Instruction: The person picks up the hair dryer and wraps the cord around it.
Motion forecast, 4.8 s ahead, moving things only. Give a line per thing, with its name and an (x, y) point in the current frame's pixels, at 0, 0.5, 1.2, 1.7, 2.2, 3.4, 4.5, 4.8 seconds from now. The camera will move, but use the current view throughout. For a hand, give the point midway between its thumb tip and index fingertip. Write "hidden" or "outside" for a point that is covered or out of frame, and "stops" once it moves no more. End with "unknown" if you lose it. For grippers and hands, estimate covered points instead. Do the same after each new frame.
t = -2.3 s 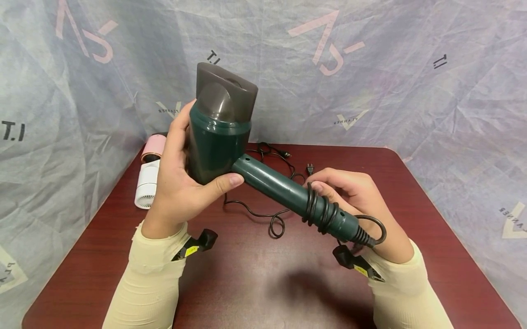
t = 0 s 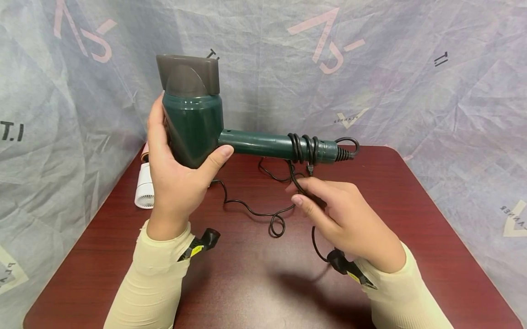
dark green hair dryer: (211, 134) (210, 133) (219, 137) (227, 141) (233, 147) (242, 165) (238, 162) (236, 158)
left hand: (203, 118) (202, 117) (211, 123) (221, 126) (228, 132) (240, 151) (233, 141) (232, 136)
right hand: (292, 199) (294, 200) (298, 193) (306, 186) (313, 183) (311, 200) (308, 191) (308, 190)

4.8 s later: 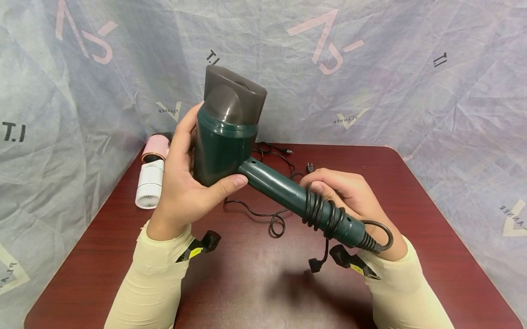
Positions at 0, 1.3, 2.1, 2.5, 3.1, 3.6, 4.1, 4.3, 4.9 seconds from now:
dark green hair dryer: (236, 158) (229, 148) (214, 140) (212, 137) (211, 135) (220, 138) (233, 147) (236, 150) (241, 158)
left hand: (232, 137) (220, 126) (202, 117) (201, 116) (200, 118) (213, 122) (227, 132) (231, 137) (236, 144)
right hand: (307, 190) (293, 197) (286, 201) (288, 203) (294, 206) (301, 206) (306, 199) (306, 196) (309, 193)

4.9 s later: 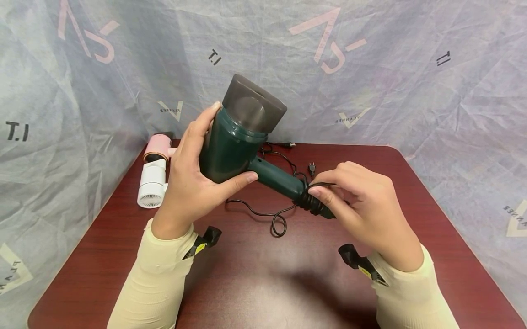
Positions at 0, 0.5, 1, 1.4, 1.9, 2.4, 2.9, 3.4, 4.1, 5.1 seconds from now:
dark green hair dryer: (243, 157) (247, 162) (247, 165) (244, 164) (241, 160) (238, 154) (231, 148) (222, 141) (216, 139) (243, 147)
left hand: (238, 143) (243, 149) (243, 151) (237, 149) (235, 138) (227, 131) (220, 126) (207, 119) (202, 119) (238, 135)
right hand: (311, 192) (310, 195) (310, 194) (308, 195) (303, 190) (305, 196) (291, 198) (290, 202) (300, 216) (306, 200)

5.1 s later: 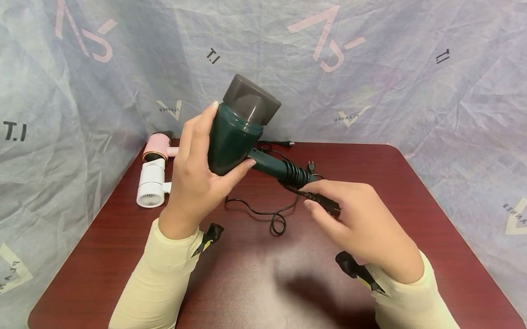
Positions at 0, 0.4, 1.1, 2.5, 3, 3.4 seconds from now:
dark green hair dryer: (241, 146) (249, 153) (254, 162) (257, 168) (249, 158) (249, 158)
left hand: (236, 134) (247, 143) (254, 153) (256, 158) (246, 146) (248, 148)
right hand: (305, 199) (318, 185) (328, 172) (294, 190) (276, 198) (287, 193)

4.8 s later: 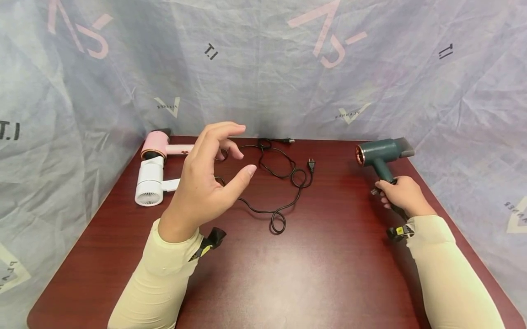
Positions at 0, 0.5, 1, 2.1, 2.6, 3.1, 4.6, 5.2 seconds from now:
white hair dryer: (153, 183) (153, 183) (153, 183) (153, 183) (153, 183) (172, 184) (157, 182) (160, 171)
left hand: (249, 149) (252, 151) (255, 155) (262, 166) (218, 165) (174, 168) (150, 176) (154, 167)
right hand: (380, 187) (386, 188) (391, 185) (391, 168) (364, 177) (342, 195) (318, 215) (320, 212)

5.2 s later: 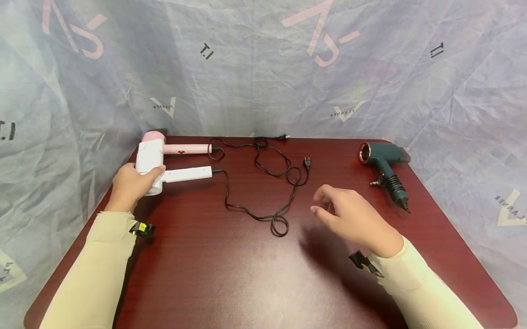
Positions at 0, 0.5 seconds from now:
white hair dryer: (156, 170) (169, 147)
left hand: (150, 167) (164, 139)
right hand: (315, 208) (310, 190)

